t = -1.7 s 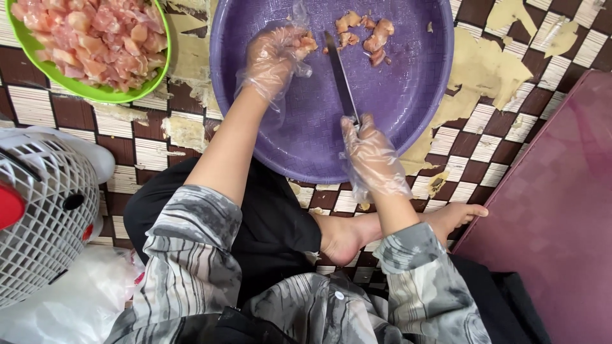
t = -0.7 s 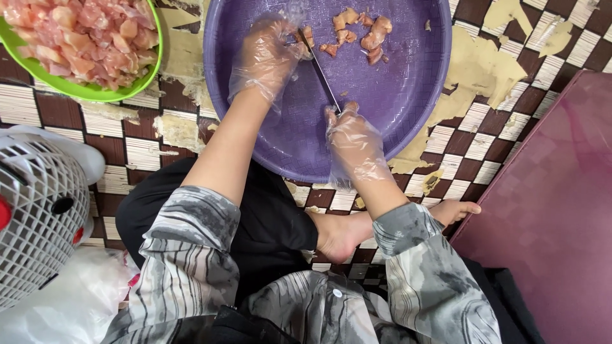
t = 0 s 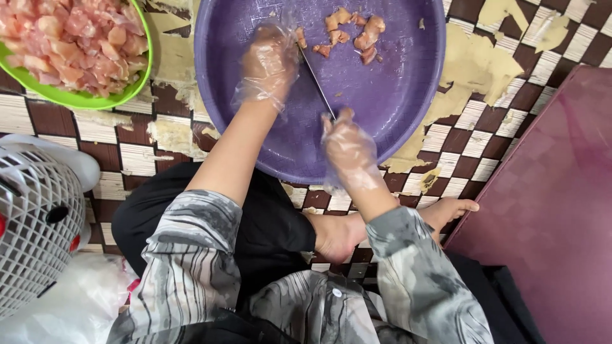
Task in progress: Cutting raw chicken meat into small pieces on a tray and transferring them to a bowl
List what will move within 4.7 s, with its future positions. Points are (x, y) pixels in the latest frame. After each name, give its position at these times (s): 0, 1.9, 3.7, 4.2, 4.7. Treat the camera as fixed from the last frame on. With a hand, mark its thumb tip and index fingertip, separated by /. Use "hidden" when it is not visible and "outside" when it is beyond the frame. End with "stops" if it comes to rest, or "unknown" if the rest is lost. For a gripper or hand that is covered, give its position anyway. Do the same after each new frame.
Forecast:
kitchen knife: (319, 90) (405, 90) (402, 107) (414, 114) (428, 101)
small raw chicken pieces: (296, 39) (313, 46) (16, 9) hidden hidden
left hand: (280, 37)/(282, 34) (306, 53)/(323, 36) outside outside (360, 40)/(358, 32)
right hand: (333, 131)/(331, 107) (401, 127)/(412, 121) (393, 137)/(397, 134) (404, 150)/(409, 138) (409, 145)/(419, 132)

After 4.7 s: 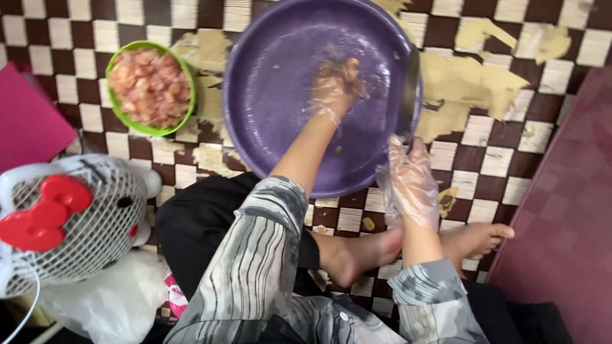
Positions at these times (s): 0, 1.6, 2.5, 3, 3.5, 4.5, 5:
kitchen knife: (406, 107) (324, 119) (322, 109) (333, 111) (333, 119) (342, 117) (339, 112)
raw chicken strip: (351, 73) (298, 79) (306, 84) (312, 85) (314, 85) (307, 89) (305, 78)
left hand: (354, 73)/(356, 68) (299, 76)/(295, 70) (301, 80)/(294, 77) (293, 80)/(287, 79) (300, 91)/(301, 85) (294, 90)/(294, 89) (299, 80)/(299, 71)
right hand: (391, 146)/(410, 139) (329, 150)/(338, 153) (337, 147)/(331, 129) (353, 140)/(342, 130) (341, 154)/(341, 137) (342, 141)/(343, 129) (344, 144)/(356, 131)

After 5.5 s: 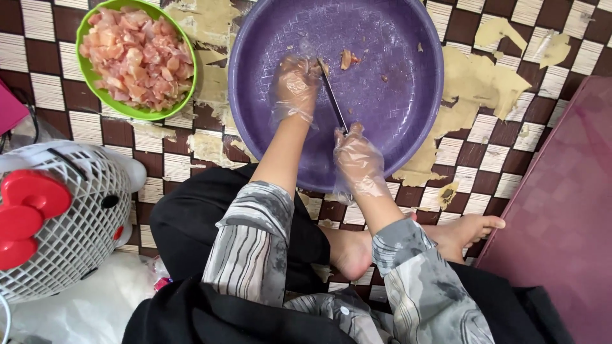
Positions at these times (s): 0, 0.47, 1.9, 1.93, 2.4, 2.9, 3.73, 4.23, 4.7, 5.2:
kitchen knife: (336, 105) (326, 102) (346, 94) (345, 94) (336, 102) (333, 97) (366, 82) (393, 88) (401, 87) (410, 109)
raw chicken strip: (315, 68) (309, 64) (325, 61) (324, 60) (321, 66) (319, 65) (293, 60) (344, 62) (336, 72) (275, 65)
left hand: (311, 71)/(305, 67) (304, 63)/(306, 66) (313, 67)/(316, 73) (314, 65)/(314, 70) (310, 71)/(312, 63) (314, 78)/(312, 57) (278, 59)/(283, 43) (351, 73)/(350, 24) (338, 72)/(331, 73) (285, 68)/(289, 51)
right hand: (342, 148)/(348, 126) (328, 137)/(339, 120) (355, 121)/(351, 119) (350, 123)/(354, 119) (335, 135)/(360, 119) (333, 131)/(352, 113) (370, 114)/(368, 123) (390, 122)/(408, 118) (394, 123)/(401, 128) (401, 142)/(407, 144)

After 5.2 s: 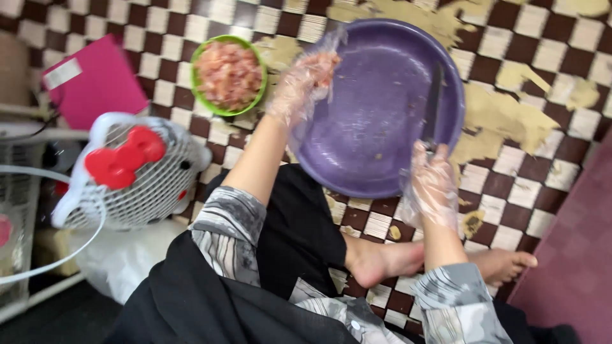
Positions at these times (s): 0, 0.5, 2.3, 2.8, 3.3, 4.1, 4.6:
kitchen knife: (431, 117) (415, 119) (452, 119) (450, 120) (440, 129) (438, 134) (420, 143)
raw chicken strip: (323, 69) (215, 68) hidden hidden hidden hidden hidden
left hand: (330, 70)/(335, 61) (211, 68)/(214, 73) (360, 136)/(373, 120) (398, 119)/(399, 113) (379, 155)/(378, 152) (333, 89)/(335, 80) (204, 52)/(205, 50)
right hand: (420, 142)/(429, 150) (406, 144)/(426, 148) (438, 146)/(444, 155) (439, 152)/(444, 162) (426, 153)/(433, 160) (424, 163)/(433, 165) (411, 167)/(428, 165)

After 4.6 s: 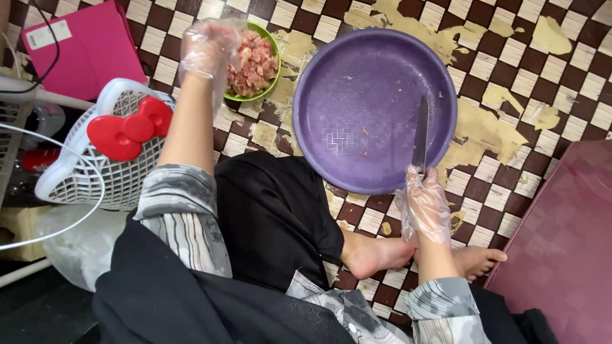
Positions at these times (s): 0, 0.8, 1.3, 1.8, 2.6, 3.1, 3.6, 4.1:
kitchen knife: (420, 145) (430, 144) stops
left hand: (232, 31)/(235, 30) (360, 132)/(361, 134) (358, 127)/(358, 126) (248, 53)/(251, 63) (348, 130)/(349, 132) (342, 130)/(345, 130) (346, 128)/(346, 126) (351, 133)/(352, 133)
right hand: (413, 166)/(424, 167) (410, 171)/(415, 177) (413, 168)/(419, 175) (421, 167)/(429, 171) (422, 163)/(424, 177) stops

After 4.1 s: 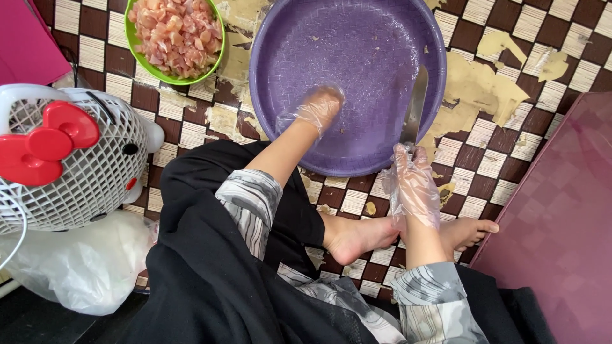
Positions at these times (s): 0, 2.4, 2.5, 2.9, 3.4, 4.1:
kitchen knife: (414, 117) (426, 117) (426, 115) (422, 113) (412, 116) (367, 80)
left hand: (328, 102)/(330, 101) (180, 13)/(199, 14) (150, 9)/(164, 9) unknown
right hand: (397, 150)/(409, 155) (409, 145)/(429, 146) (408, 145)/(428, 146) (404, 145)/(423, 149) (391, 143)/(404, 147) (396, 92)/(388, 97)

